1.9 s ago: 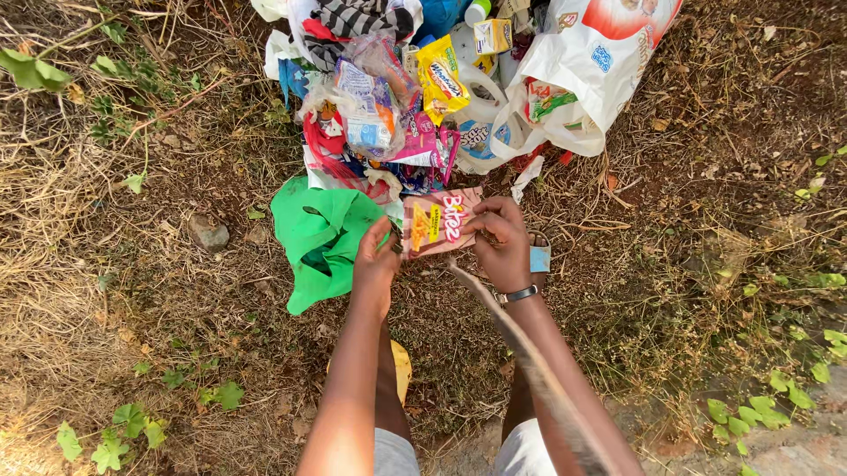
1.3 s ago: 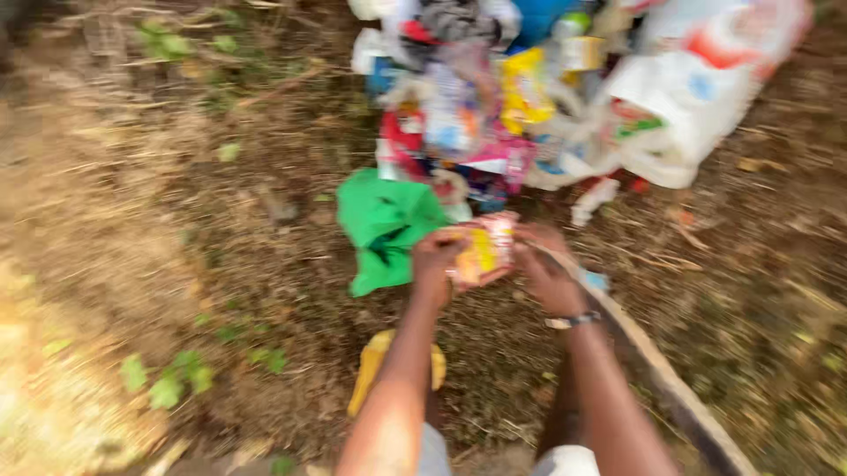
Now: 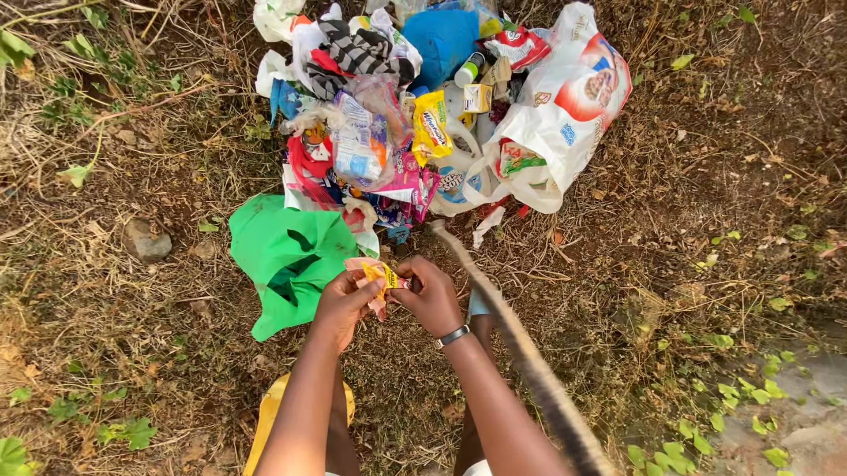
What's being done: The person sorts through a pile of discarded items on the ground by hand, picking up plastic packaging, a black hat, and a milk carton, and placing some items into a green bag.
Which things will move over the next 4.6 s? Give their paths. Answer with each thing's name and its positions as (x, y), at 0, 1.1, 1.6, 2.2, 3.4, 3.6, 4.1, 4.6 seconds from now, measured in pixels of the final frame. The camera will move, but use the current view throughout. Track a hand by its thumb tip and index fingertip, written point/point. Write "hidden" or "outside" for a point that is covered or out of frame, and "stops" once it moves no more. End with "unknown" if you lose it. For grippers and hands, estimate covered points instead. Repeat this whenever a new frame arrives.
pink Bitez snack wrapper: (379, 279) (388, 228) hidden hidden hidden hidden hidden hidden
pink Bitez snack wrapper: hidden hidden hidden hidden (333, 289) (378, 287) (431, 304) (450, 363)
left hand: (377, 281)/(370, 270) (369, 308)/(359, 289) (328, 320)/(305, 290) (275, 269)/(267, 264) (292, 281)/(293, 274) (332, 280)/(362, 282) (405, 317)/(400, 318) (408, 349)/(412, 359)
right hand: (391, 291)/(397, 270) (396, 264)/(394, 240) (374, 253)/(368, 234) (319, 294)/(301, 281) (355, 289)/(358, 282) (407, 290)/(418, 278) (472, 304)/(482, 282) (510, 377)/(521, 338)

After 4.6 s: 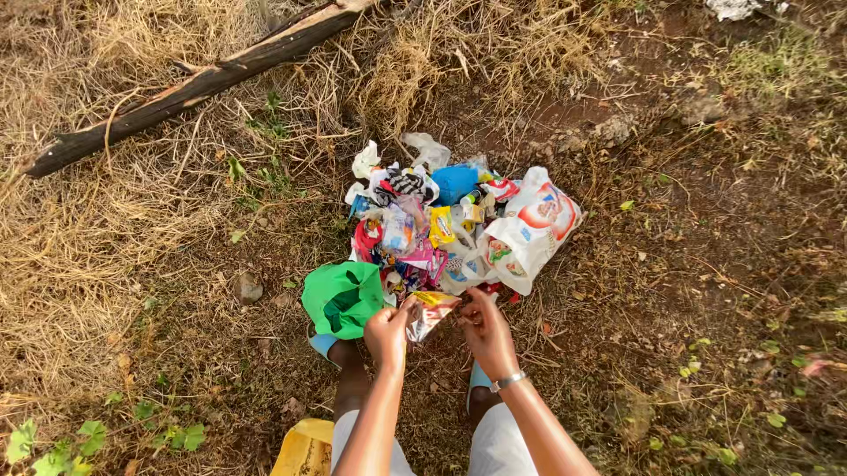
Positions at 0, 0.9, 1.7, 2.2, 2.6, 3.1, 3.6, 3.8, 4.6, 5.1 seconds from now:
pink Bitez snack wrapper: (430, 313) (472, 315) (390, 302) (342, 310) (367, 331) (374, 317) (384, 318) (389, 310) (415, 284) (414, 295)
yellow Weetabix wrapper: (441, 225) (441, 225) (441, 225) (441, 225) (441, 225) (441, 225) (403, 292) (416, 270) (428, 231) (405, 232)
left hand: (406, 305)/(409, 318) (451, 324)/(442, 305) (387, 328)/(387, 313) (334, 321)/(342, 304) (353, 335)/(363, 329) (366, 322)/(365, 322) (376, 322)/(378, 323) (383, 314)/(382, 311) (411, 292)/(410, 282) (413, 311)/(415, 306)
right hand: (466, 323)/(472, 292) (494, 321)/(492, 337) (391, 309)/(400, 312) (342, 332)/(349, 310) (397, 334)/(405, 326) (407, 347)/(414, 334) (406, 357)/(413, 347) (425, 332)/(434, 322) (440, 288)/(446, 281) (422, 303)/(423, 292)

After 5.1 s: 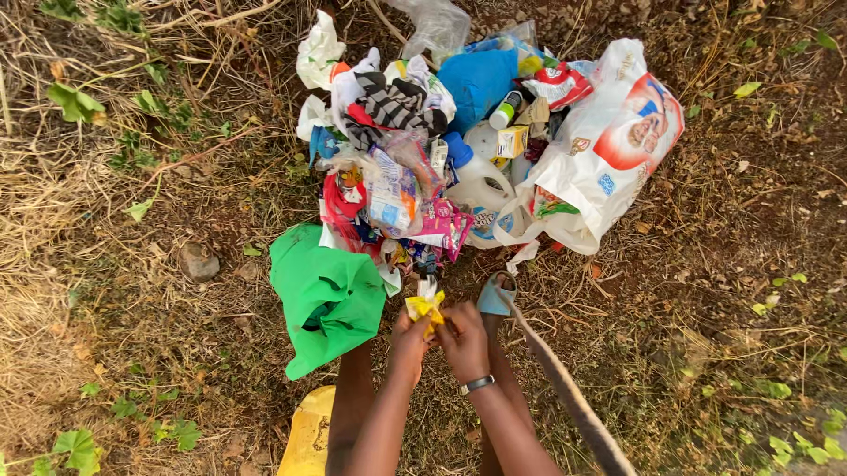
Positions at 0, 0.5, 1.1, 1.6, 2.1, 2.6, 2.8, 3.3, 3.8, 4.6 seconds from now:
pink Bitez snack wrapper: (426, 290) (424, 325) hidden hidden hidden hidden hidden hidden hidden hidden
yellow Weetabix wrapper: (425, 309) (411, 344) (406, 305) hidden hidden hidden hidden hidden hidden hidden
bright green fabric bag: (326, 294) (326, 294) (326, 294) (326, 294) (294, 280) (309, 272) (304, 273) (305, 279) (293, 275) (288, 310)
teal bag with food scraps: hidden hidden hidden hidden hidden hidden hidden (336, 304) (360, 303) (390, 327)
left hand: (428, 316)/(429, 304) (409, 345)/(405, 333) (404, 289)/(398, 271) (405, 298)/(394, 275) (335, 322)/(336, 306) (287, 297)/(282, 264) (289, 298)/(287, 270) (288, 309)/(273, 285) (315, 323)/(312, 306) (371, 387)/(364, 375)
right hand: (443, 322)/(444, 307) (413, 356)/(409, 331) (417, 316)/(412, 289) (400, 281)/(395, 261) (405, 300)/(390, 277) (329, 314)/(324, 307) (337, 329)/(332, 325) (353, 324)/(368, 313) (370, 289)/(373, 286) (400, 411)/(407, 369)

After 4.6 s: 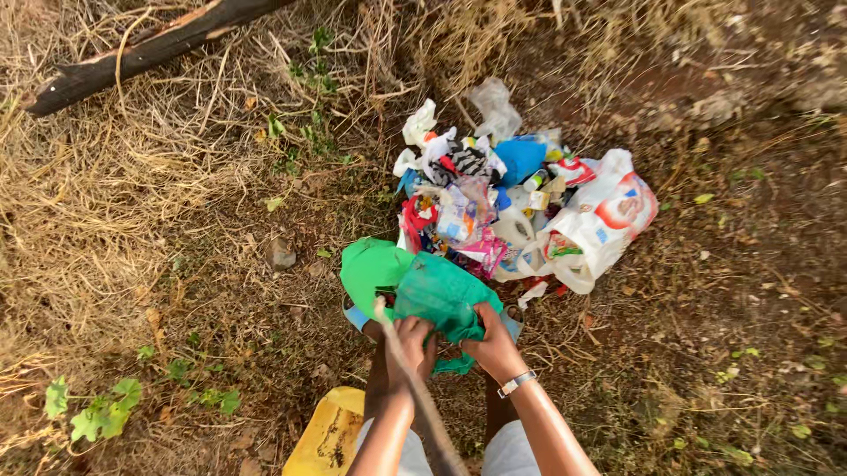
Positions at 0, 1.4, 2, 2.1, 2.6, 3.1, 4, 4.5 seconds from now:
teal bag with food scraps: (446, 301) (486, 307) (455, 318) (457, 312) (465, 317) (471, 335) stops
left hand: (429, 335)/(426, 324) (490, 339)/(491, 321) (454, 308)/(450, 301) (435, 307)/(434, 293) (451, 327)/(443, 306) (472, 340)/(451, 330) (488, 364)/(475, 351) (478, 355)/(466, 354)
right hand: (457, 338)/(463, 313) (511, 322)/(503, 320) (532, 339)/(537, 324) (543, 339)/(545, 326) (566, 341)/(559, 333) (572, 355)/(565, 346) (551, 416)/(594, 366) (522, 438)/(509, 416)

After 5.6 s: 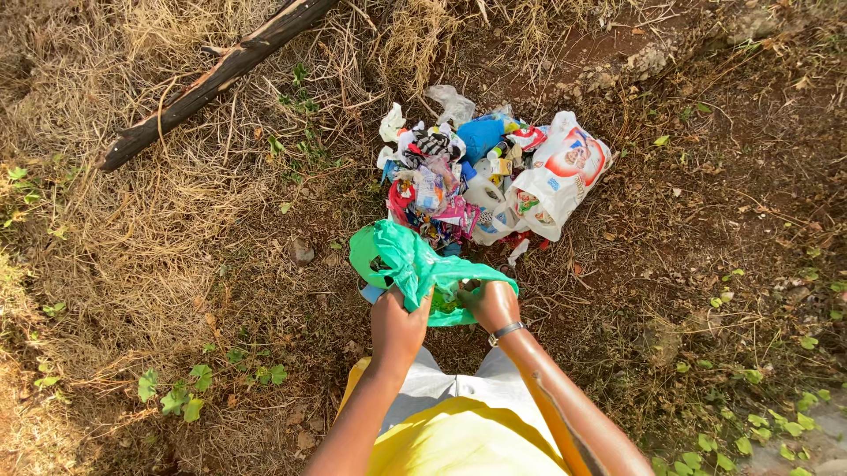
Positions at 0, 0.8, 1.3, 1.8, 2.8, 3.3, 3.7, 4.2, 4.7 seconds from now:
teal bag with food scraps: (431, 275) (428, 275) (435, 279) (426, 280) (433, 297) (434, 298) (424, 300) (417, 303) (414, 303)
yellow-green sachet with red edges: hidden (465, 310) (490, 318) (476, 315) (477, 298) (480, 296) (485, 288) stops
left hand: (430, 289)/(423, 285) (414, 286)/(409, 277) (416, 313)/(409, 303) (401, 305)/(396, 302) (417, 293)/(411, 296) (412, 290)/(407, 288) (403, 292)/(396, 290) (399, 298)/(391, 293) (391, 298)/(383, 293)
right hand: (459, 288)/(469, 285) (497, 333)/(489, 321) (511, 321)/(510, 311) (513, 322)/(509, 310) (517, 308)/(511, 306) (519, 303)/(513, 301) (525, 300)/(520, 301) (533, 296)/(525, 295) (531, 290)/(524, 287)

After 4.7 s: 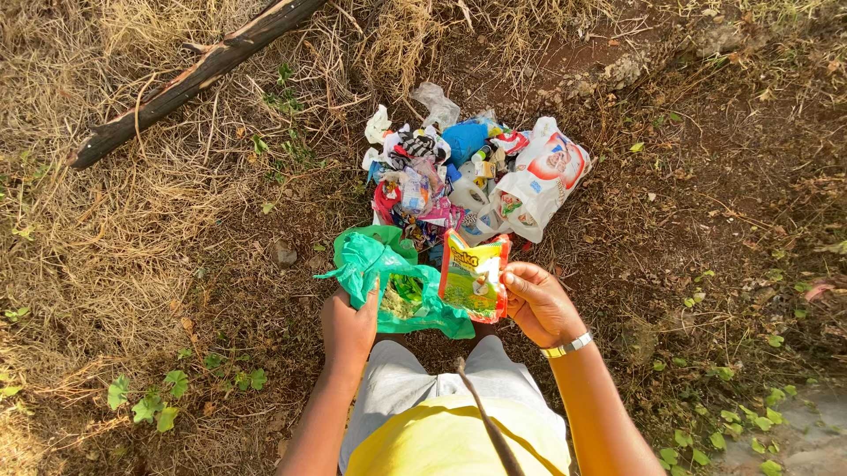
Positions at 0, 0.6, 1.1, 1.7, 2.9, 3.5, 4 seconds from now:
bright green fabric bag: (377, 242) (377, 242) (377, 242) (377, 242) (377, 242) (336, 192) (339, 214)
teal bag with food scraps: (400, 288) (366, 295) (372, 294) (385, 267) (464, 174) (446, 155) (446, 155)
yellow-green sachet with red edges: (474, 275) (496, 223) (484, 210) (512, 272) stops
left hand: (377, 282)/(370, 278) (338, 293)/(334, 300) (342, 295)/(342, 303) (362, 271)/(357, 269) (421, 272)/(416, 246) (354, 254)/(363, 234) (344, 252)/(329, 236)
right hand: (512, 274)/(505, 271) (509, 223)/(508, 220) (486, 212)/(491, 191) (434, 287)/(427, 272) (459, 192)/(462, 187) (391, 279)/(377, 258) (382, 314)/(358, 307)

